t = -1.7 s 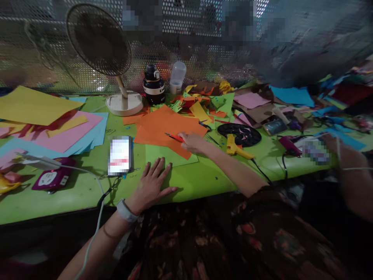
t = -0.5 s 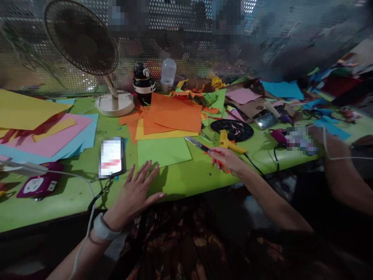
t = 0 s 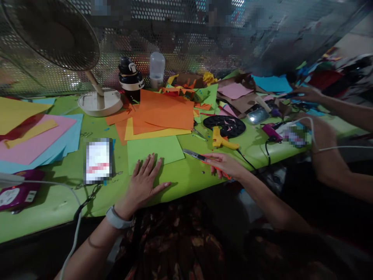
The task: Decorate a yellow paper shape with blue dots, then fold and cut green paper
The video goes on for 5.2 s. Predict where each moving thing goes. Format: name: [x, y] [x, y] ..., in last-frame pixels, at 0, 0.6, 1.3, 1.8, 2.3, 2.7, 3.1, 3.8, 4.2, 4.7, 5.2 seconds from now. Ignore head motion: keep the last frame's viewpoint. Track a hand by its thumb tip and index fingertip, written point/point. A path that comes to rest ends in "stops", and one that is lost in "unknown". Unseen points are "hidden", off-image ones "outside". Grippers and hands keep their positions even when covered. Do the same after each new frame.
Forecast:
orange-handled knife: [206, 159] [206, 158] [200, 157] [198, 161] [193, 162] [190, 164] [185, 166] [179, 166] [178, 168] stops
left hand: [168, 184]/[163, 158] [168, 185]/[164, 160] [175, 186]/[169, 159] stops
right hand: [205, 160]/[201, 156] [206, 163]/[200, 156] [199, 160]/[194, 152] [198, 164]/[193, 156] [196, 167]/[191, 158] [191, 169]/[187, 160] [188, 171]/[184, 162] [179, 171]/[179, 165] stops

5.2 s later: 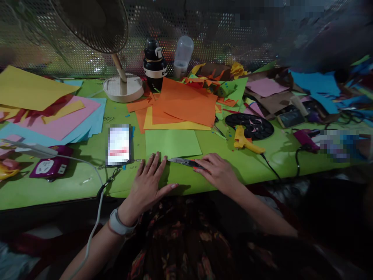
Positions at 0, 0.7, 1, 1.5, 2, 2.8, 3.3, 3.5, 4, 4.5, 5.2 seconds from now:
orange-handled knife: [192, 163] [198, 162] [193, 162] [188, 161] [184, 163] [177, 165] [191, 149] [207, 131] [212, 125] stops
green paper sheet: [173, 144] [172, 144] [172, 144] [172, 144] [173, 145] [173, 145] [172, 144] [172, 143] [170, 143] [169, 151] [170, 150]
left hand: [175, 186]/[168, 158] [164, 184]/[157, 156] [162, 184]/[157, 156] [162, 184]/[157, 156] [146, 166]/[154, 154] [140, 166]/[156, 155] [155, 167]/[157, 151] [166, 172]/[163, 149] [164, 175]/[162, 153] [160, 170]/[168, 160] [168, 174]/[169, 160]
right hand: [197, 168]/[194, 162] [200, 166]/[197, 159] [190, 165]/[188, 158] [186, 166]/[184, 160] [184, 168]/[182, 161] [176, 168]/[174, 162] [193, 155]/[191, 148] [206, 133]/[207, 130] [196, 148]/[191, 147] [190, 163]/[190, 162] [189, 165]/[188, 165]

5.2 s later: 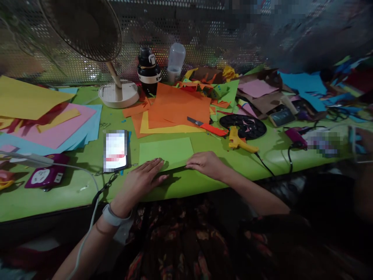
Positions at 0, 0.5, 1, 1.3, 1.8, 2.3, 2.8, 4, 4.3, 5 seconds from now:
green paper sheet: [166, 153] [168, 154] [172, 158] [172, 162] [174, 160] [168, 155] stops
left hand: [166, 178]/[166, 163] [160, 172]/[164, 164] [154, 173]/[162, 165] [161, 173]/[174, 167] [159, 167]/[158, 170] [158, 161]/[155, 165] [157, 160]/[154, 165] [156, 160]/[153, 165] [156, 160]/[154, 165] [162, 160]/[160, 155]
right hand: [186, 167]/[185, 168] [184, 164]/[189, 166] [192, 167]/[189, 167] [189, 169]/[180, 169] [188, 161]/[190, 161] [174, 184]/[172, 160] [174, 182]/[172, 160] [172, 177]/[172, 155] stops

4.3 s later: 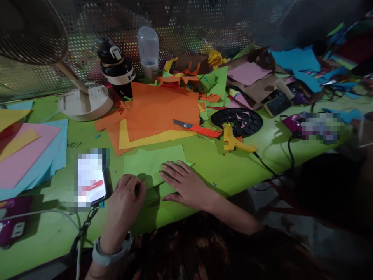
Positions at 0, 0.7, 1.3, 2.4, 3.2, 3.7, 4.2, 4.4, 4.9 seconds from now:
green paper sheet: [153, 170] [154, 171] [158, 168] [158, 169] [160, 168] [157, 171] [161, 175] [161, 176] [156, 175]
left hand: [143, 182]/[141, 188] [149, 182]/[146, 175] [174, 196]/[159, 169] [177, 199]/[159, 168] [177, 198]/[158, 168] [178, 204]/[164, 171] [169, 216]/[155, 179] [161, 222]/[145, 185] [158, 225]/[142, 187]
right hand: [163, 201]/[160, 173] [164, 199]/[160, 174] [169, 182]/[161, 164] [166, 189]/[161, 171] [168, 195]/[163, 174] [167, 198]/[162, 174] [180, 191]/[177, 166] [185, 188]/[184, 162] [170, 203]/[168, 172]

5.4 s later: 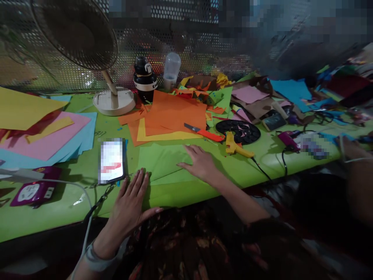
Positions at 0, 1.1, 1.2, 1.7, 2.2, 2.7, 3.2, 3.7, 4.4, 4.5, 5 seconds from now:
green paper sheet: [166, 162] [166, 147] [164, 148] [162, 139] [170, 162] [170, 159] [170, 157] [171, 156] [174, 156] stops
left hand: [161, 211]/[151, 174] [154, 159]/[149, 159] [151, 154]/[145, 158] [151, 155]/[148, 148] [152, 180]/[164, 169] [156, 166]/[154, 167] [159, 159]/[153, 162] [160, 162]/[159, 149] [175, 189]/[181, 163] stops
right hand: [180, 163]/[183, 146] [194, 155]/[193, 151] [191, 160]/[190, 157] [187, 147]/[186, 132] [192, 167]/[182, 162] [185, 167]/[186, 166] [182, 156]/[188, 158] [182, 156]/[186, 156] [186, 155]/[190, 156] stops

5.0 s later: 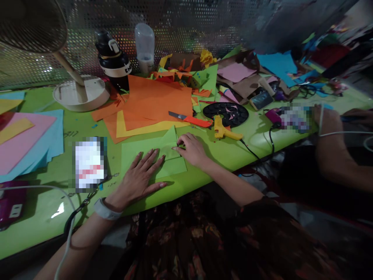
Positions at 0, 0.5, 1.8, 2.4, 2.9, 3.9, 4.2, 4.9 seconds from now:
green paper sheet: [160, 149] [160, 148] [160, 149] [159, 149] [155, 152] [149, 154] [146, 156] [144, 155]
right hand: [174, 146]/[178, 145] [172, 151]/[172, 144] [163, 142]/[170, 142] [162, 142]/[166, 139] [164, 141]/[165, 140] [149, 148]/[159, 143] [147, 150]/[150, 149] [149, 150]/[151, 149]

